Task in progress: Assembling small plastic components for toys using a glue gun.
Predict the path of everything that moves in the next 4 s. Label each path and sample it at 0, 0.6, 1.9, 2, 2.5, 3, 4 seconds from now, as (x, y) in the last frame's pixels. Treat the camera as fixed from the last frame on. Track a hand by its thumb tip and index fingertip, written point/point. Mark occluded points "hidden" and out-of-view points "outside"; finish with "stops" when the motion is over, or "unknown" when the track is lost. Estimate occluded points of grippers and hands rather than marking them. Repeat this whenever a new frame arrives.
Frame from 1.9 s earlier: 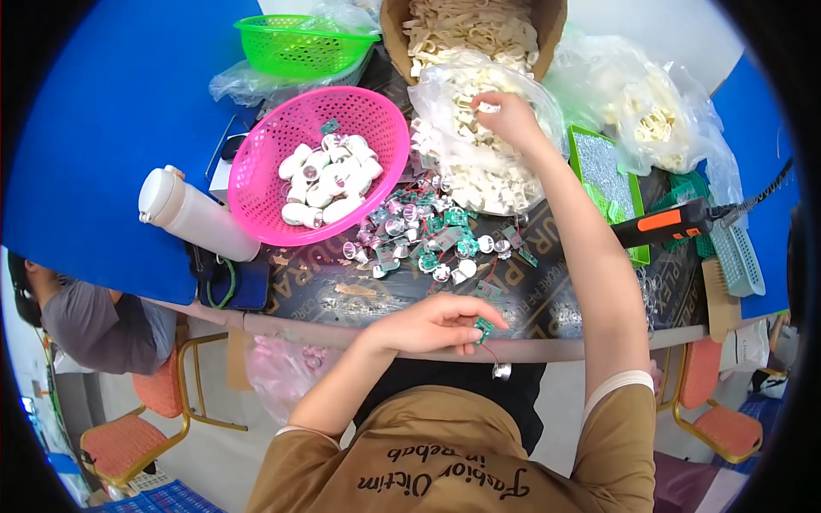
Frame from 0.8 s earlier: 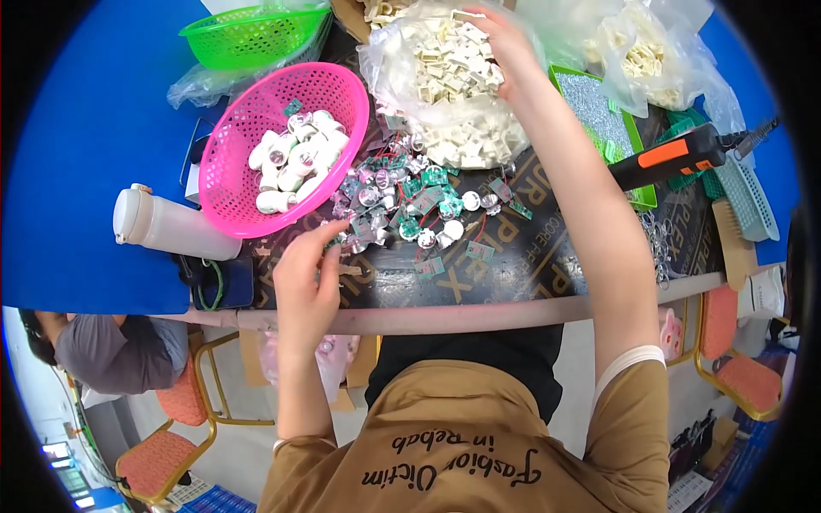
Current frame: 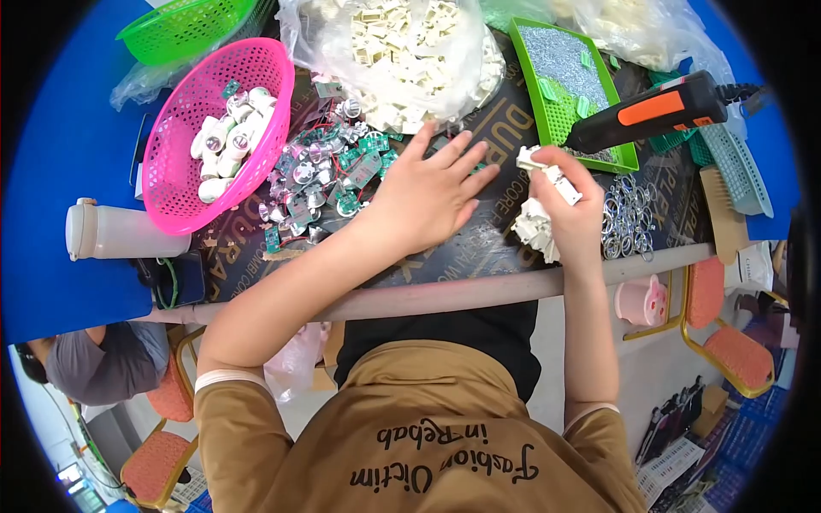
pile of circuit boards with reflectors: (331, 173) (305, 158) (317, 181) stops
handful of white plastic housings: (541, 205) (451, 191) (468, 207) (468, 207) (464, 207) (481, 210) (502, 204)
left hand: (474, 199)/(494, 163) (378, 183)/(390, 150) (424, 249)/(437, 233) (424, 250)/(437, 233) (422, 248)/(435, 235) (419, 251)/(429, 236) (413, 246)/(425, 233)
right hand: (534, 177)/(532, 161) (449, 238)/(434, 196) (536, 212)/(532, 187) (523, 212)/(519, 185) (554, 200)/(563, 186) (498, 237)/(495, 214) (527, 234)/(533, 210)

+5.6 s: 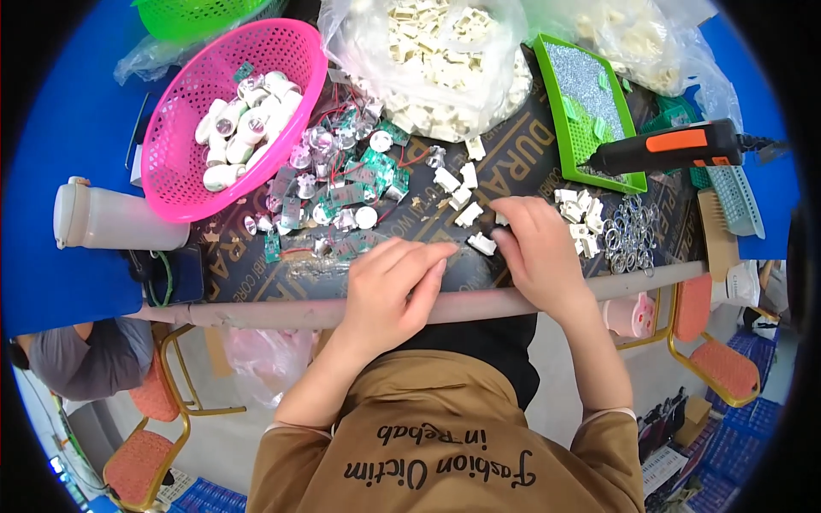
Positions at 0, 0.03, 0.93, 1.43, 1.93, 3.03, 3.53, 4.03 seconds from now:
handful of white plastic housings: (577, 221) (577, 221) (588, 225) (576, 223) (560, 221) stops
small handful of white plastic housings: hidden hidden hidden hidden hidden (453, 211) (426, 208) (427, 244)
left hand: (438, 267)/(448, 252) (438, 266)/(449, 251) (435, 260)/(449, 248) (447, 264)/(457, 250) (445, 269)/(456, 256) (402, 234)/(412, 211) (418, 258)/(415, 210) (389, 272)/(396, 256)
right hand: (502, 235)/(498, 208) (499, 240)/(495, 215) (503, 225)/(508, 201) (513, 216)/(514, 195) (401, 70)/(400, 39) (447, 222)/(442, 197) (410, 286)/(398, 252) (483, 163)/(485, 149)

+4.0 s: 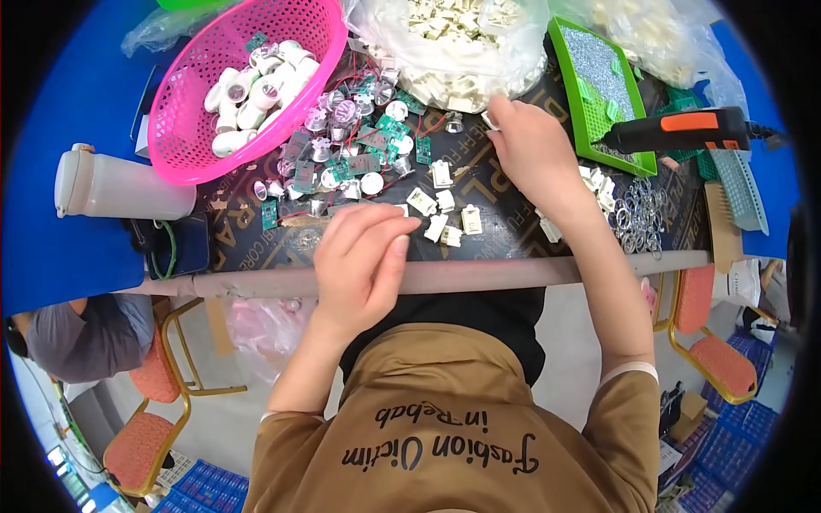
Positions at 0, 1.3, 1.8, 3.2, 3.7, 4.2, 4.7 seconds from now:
small handful of white plastic housings: (443, 212) (428, 208) (404, 230) hidden hidden hidden hidden
few white plastic housings: hidden hidden hidden (454, 14) (447, 86) (433, 194) (523, 131)
left hand: (403, 239)/(411, 223) (388, 225)/(397, 207) (359, 224)/(365, 207) (360, 235)/(376, 221) (381, 265)/(372, 249) (418, 260)/(403, 217) (505, 241)/(511, 198)
right hand: (497, 136)/(498, 122) (477, 231)/(477, 208) (478, 200)/(457, 191) (438, 15)/(436, 17) (438, 110)/(430, 126) (425, 180)/(417, 180) (528, 107)/(510, 90)

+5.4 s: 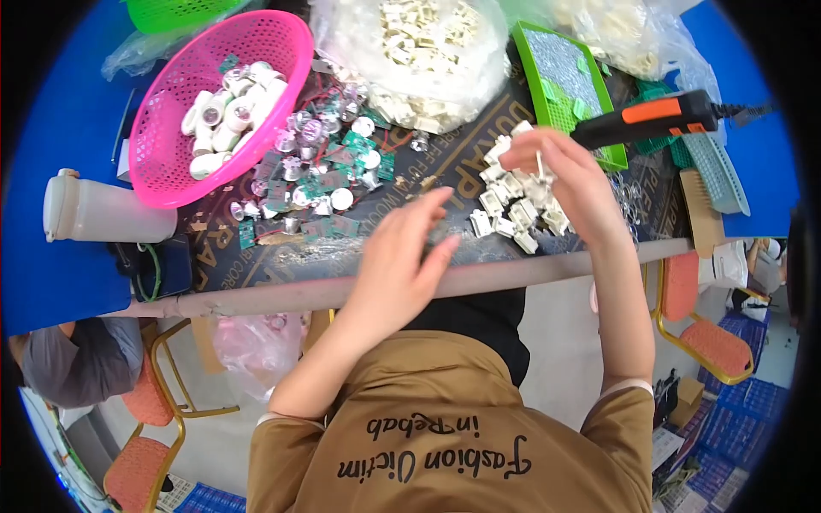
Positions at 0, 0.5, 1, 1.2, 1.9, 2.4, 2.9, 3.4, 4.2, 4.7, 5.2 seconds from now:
clear bag of white plastic parts: (417, 54) (417, 54) (417, 54) (417, 54) (417, 54) (417, 54) (417, 54) (427, 39) (431, 35) (419, 7) (425, 25)
small handful of white plastic housings: hidden hidden (454, 33) (456, 29) (534, 129) (504, 149) (504, 149) (504, 149) hidden hidden hidden
left hand: (446, 242)/(445, 193) (479, 247)/(479, 194) (476, 244)/(479, 201) (475, 243)/(479, 200) (470, 239)/(473, 200) (471, 244)/(472, 204) (450, 197)/(451, 152) (452, 109)/(474, 48) outside unknown
right hand: (543, 141)/(514, 142) (409, 71)/(402, 49) (428, 15)/(430, 18) (434, 7)/(431, 15) (536, 96)/(513, 125) (538, 88)/(524, 93) (533, 219)/(530, 202) (516, 240)/(518, 229) (490, 8)/(488, 9) outside outside

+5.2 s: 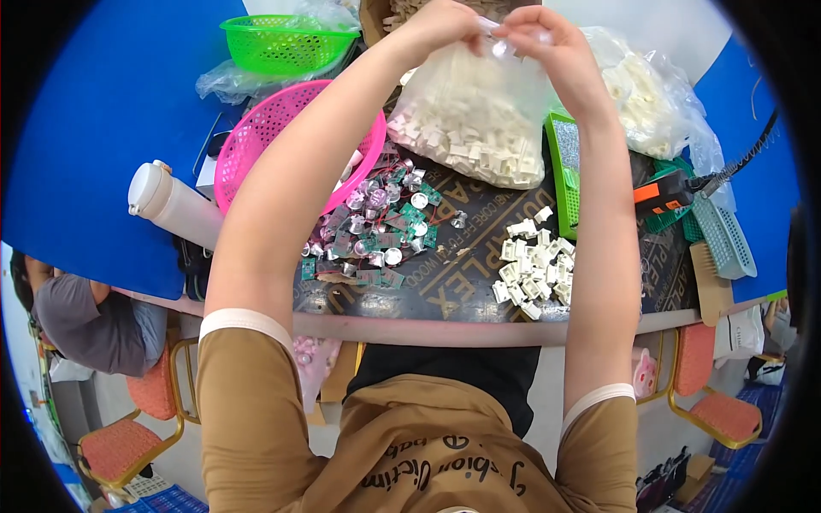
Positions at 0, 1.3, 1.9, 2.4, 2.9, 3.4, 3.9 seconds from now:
clear bag of white plastic parts: (472, 115) (476, 148) outside hidden hidden hidden hidden
green circuit board with wired reflector: hidden hidden hidden hidden hidden (433, 190) (468, 172)
left hand: (493, 33)/(489, 43) (488, 132)/(497, 85) outside outside outside outside (397, 286)/(382, 234)
right hand: (518, 31)/(511, 18) (530, 100)/(530, 77) (578, 232)/(571, 220) (558, 279)/(549, 271) (466, 218)/(458, 208) (443, 200)/(442, 187) (524, 158)/(507, 155)

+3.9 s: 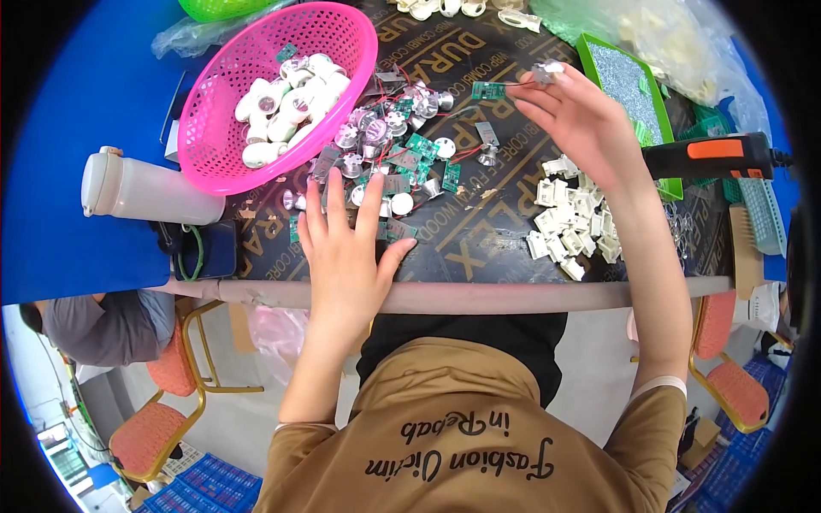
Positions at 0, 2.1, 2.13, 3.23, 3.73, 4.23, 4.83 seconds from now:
pile of circuit boards with reflectors: (385, 154) (439, 94) stops
green circuit board with wired reflector: (489, 91) (484, 299) (485, 300) (473, 257) (495, 265) (514, 279) (512, 278)
white plastic housing: hidden hidden hidden (571, 259) (528, 252) (526, 259) (516, 258)
left hand: (406, 238)/(381, 176) (482, 306)/(483, 301) (482, 306)/(483, 300) (471, 259)/(476, 253) (481, 264)/(493, 244) (501, 277)/(498, 259) (500, 280)/(492, 256)
right hand: (564, 76)/(540, 70) (501, 299)/(505, 284) (501, 299)/(504, 286) (564, 271)/(579, 245) (531, 268)/(540, 236) (525, 277)/(532, 234) (519, 273)/(511, 240)

